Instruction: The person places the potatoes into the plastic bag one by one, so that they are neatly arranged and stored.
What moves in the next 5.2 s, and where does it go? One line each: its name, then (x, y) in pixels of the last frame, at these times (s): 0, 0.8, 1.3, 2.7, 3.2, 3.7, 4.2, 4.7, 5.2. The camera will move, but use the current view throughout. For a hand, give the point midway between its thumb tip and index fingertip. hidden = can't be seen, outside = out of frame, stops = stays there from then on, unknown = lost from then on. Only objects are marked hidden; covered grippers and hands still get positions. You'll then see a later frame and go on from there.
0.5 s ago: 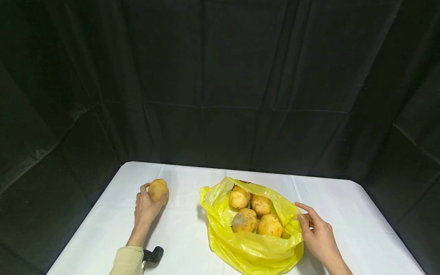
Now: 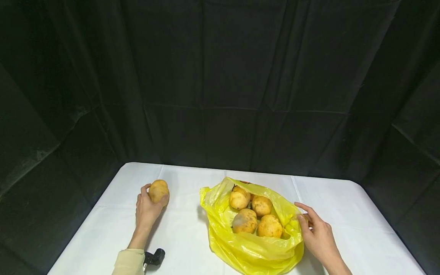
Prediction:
oval yellow potato: (159, 192) (171, 193) (179, 196) (187, 200) (190, 200) (195, 202) (200, 205) (207, 206) (211, 207)
left hand: (169, 189) (178, 188) (185, 190) (193, 195) (196, 195) (201, 197) (206, 199) (212, 200) (217, 200)

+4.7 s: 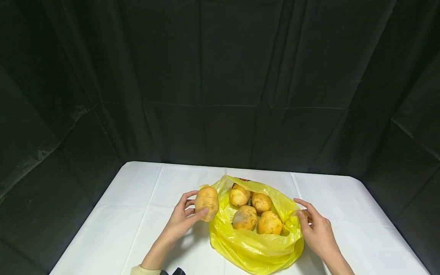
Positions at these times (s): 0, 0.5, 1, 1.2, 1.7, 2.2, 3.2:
oval yellow potato: (207, 203) (211, 204) (215, 206) (218, 206) (223, 207) (223, 208) (224, 212)
left hand: (212, 197) (217, 197) (222, 199) (225, 198) (230, 200) (231, 200) (230, 203)

